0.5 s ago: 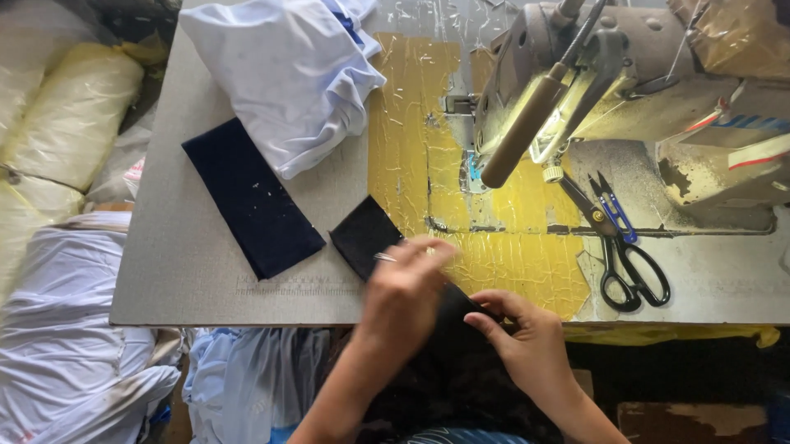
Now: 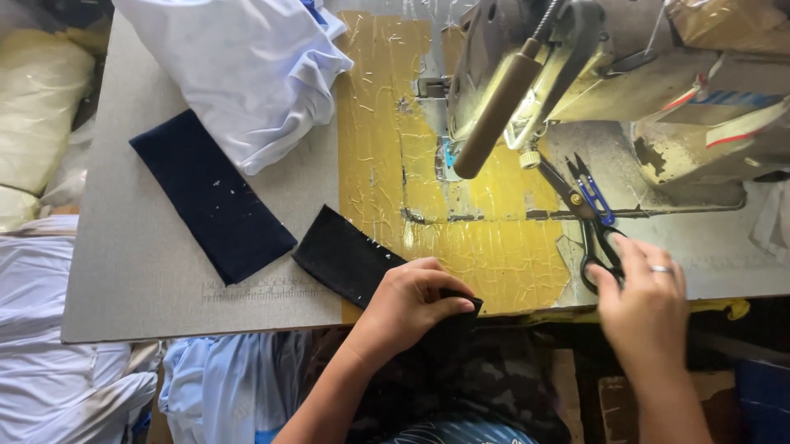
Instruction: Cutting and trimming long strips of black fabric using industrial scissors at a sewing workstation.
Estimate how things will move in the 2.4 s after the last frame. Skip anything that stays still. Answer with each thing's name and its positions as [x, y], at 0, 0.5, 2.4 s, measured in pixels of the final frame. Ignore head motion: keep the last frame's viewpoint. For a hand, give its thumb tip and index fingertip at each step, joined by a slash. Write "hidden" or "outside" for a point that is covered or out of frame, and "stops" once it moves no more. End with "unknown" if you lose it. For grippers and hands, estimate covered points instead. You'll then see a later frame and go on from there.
black fabric strip: [377, 271] [380, 267] [504, 353]
dark navy fabric strip: [212, 197] [212, 197] [227, 202]
large black-handled scissors: [589, 224] [566, 350] [620, 235]
left hand: [474, 306]/[473, 297] [477, 302]/[478, 294] [202, 161]/[173, 148]
right hand: [591, 272]/[607, 242] [554, 413]/[574, 383] [599, 398]/[556, 383]

